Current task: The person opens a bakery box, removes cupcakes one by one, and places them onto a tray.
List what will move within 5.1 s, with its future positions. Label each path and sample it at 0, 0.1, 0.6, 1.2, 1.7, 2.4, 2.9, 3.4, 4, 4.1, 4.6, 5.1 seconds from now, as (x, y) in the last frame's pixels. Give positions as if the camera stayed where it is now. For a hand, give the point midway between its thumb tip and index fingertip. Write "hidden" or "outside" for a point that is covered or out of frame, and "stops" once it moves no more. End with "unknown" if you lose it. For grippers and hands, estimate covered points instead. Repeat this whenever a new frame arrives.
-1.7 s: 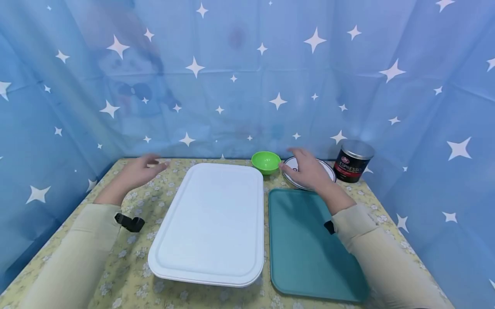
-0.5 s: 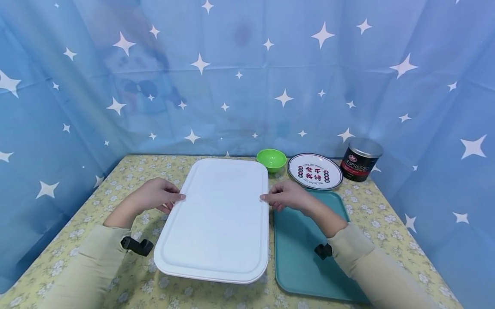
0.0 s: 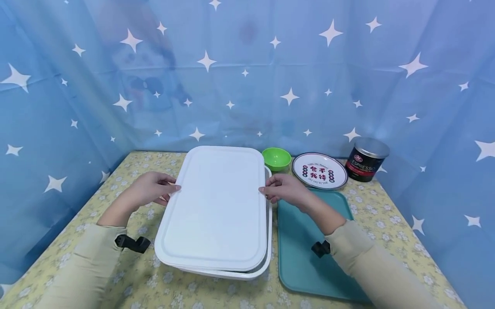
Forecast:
white plastic box lid: (218, 203) (214, 201) (193, 192) (155, 186) (131, 186) (130, 189) (135, 191) (138, 199) stops
left hand: (184, 185) (181, 184) (159, 180) (122, 171) (98, 171) (98, 179) (106, 185) (111, 193) (109, 192) (110, 190) (122, 170) (139, 163)
right hand: (268, 190) (266, 188) (246, 177) (210, 173) (186, 175) (178, 178) (180, 178) (177, 176) (175, 177) (175, 177) (178, 166) (201, 155)

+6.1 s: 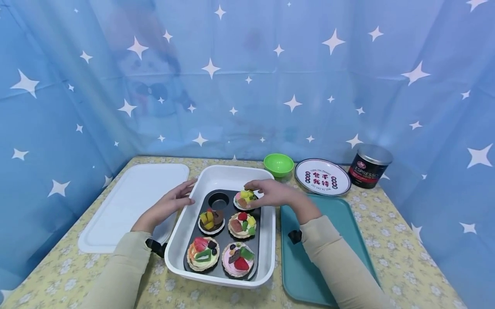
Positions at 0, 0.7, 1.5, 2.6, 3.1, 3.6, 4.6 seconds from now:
white-frosted cupcake with yellow fruit: (246, 200) (245, 200) (247, 200) (246, 193) (255, 190) (270, 184) (295, 188)
right hand: (251, 198) (250, 201) (250, 202) (248, 195) (258, 193) (274, 186) (298, 189)

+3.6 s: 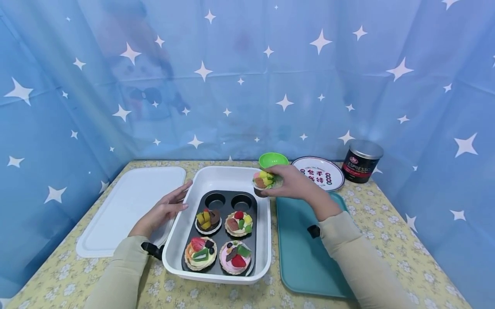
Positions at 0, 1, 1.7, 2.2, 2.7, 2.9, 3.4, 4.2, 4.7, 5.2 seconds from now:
white-frosted cupcake with yellow fruit: (265, 181) (289, 184) (291, 189) stops
right hand: (268, 184) (293, 186) (294, 191) (295, 192) (295, 191) (295, 191) (289, 185) (256, 202) (243, 222) (243, 226)

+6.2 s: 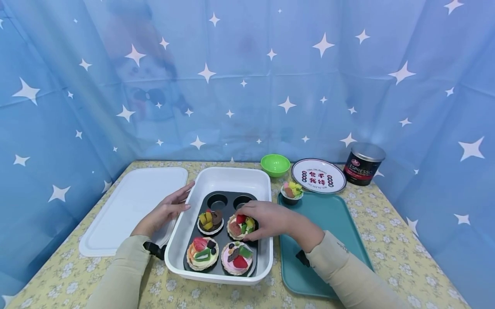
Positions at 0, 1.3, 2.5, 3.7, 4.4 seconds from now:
cream cupcake with strawberry and leaf: (241, 226) (241, 221) (262, 200) (318, 184) (317, 193)
right hand: (245, 228) (245, 222) (265, 202) (323, 185) (323, 193)

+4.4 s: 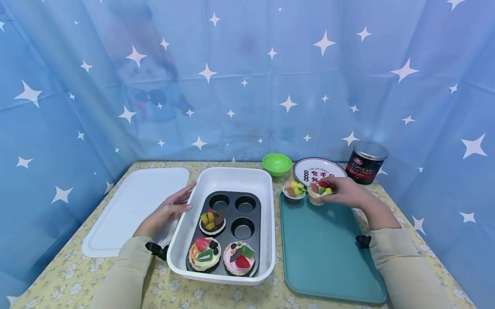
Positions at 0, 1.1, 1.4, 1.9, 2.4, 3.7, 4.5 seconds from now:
right hand: (325, 192) (325, 194) (325, 192) (312, 189) (261, 207) (219, 224) (219, 224)

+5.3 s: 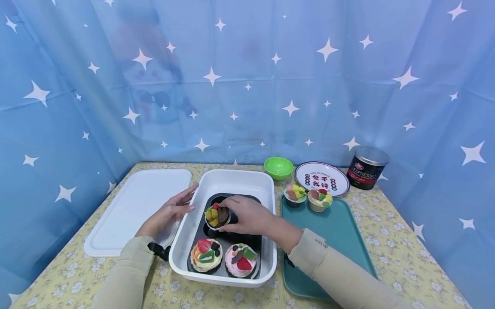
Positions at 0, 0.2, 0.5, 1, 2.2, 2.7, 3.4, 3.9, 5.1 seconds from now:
chocolate cupcake with yellow fruit: (217, 216) (217, 213) (221, 210) (242, 204) (290, 202) (297, 209) (298, 214) stops
right hand: (225, 219) (225, 217) (230, 215) (250, 207) (297, 205) (306, 211) (306, 216) (307, 216) (301, 209)

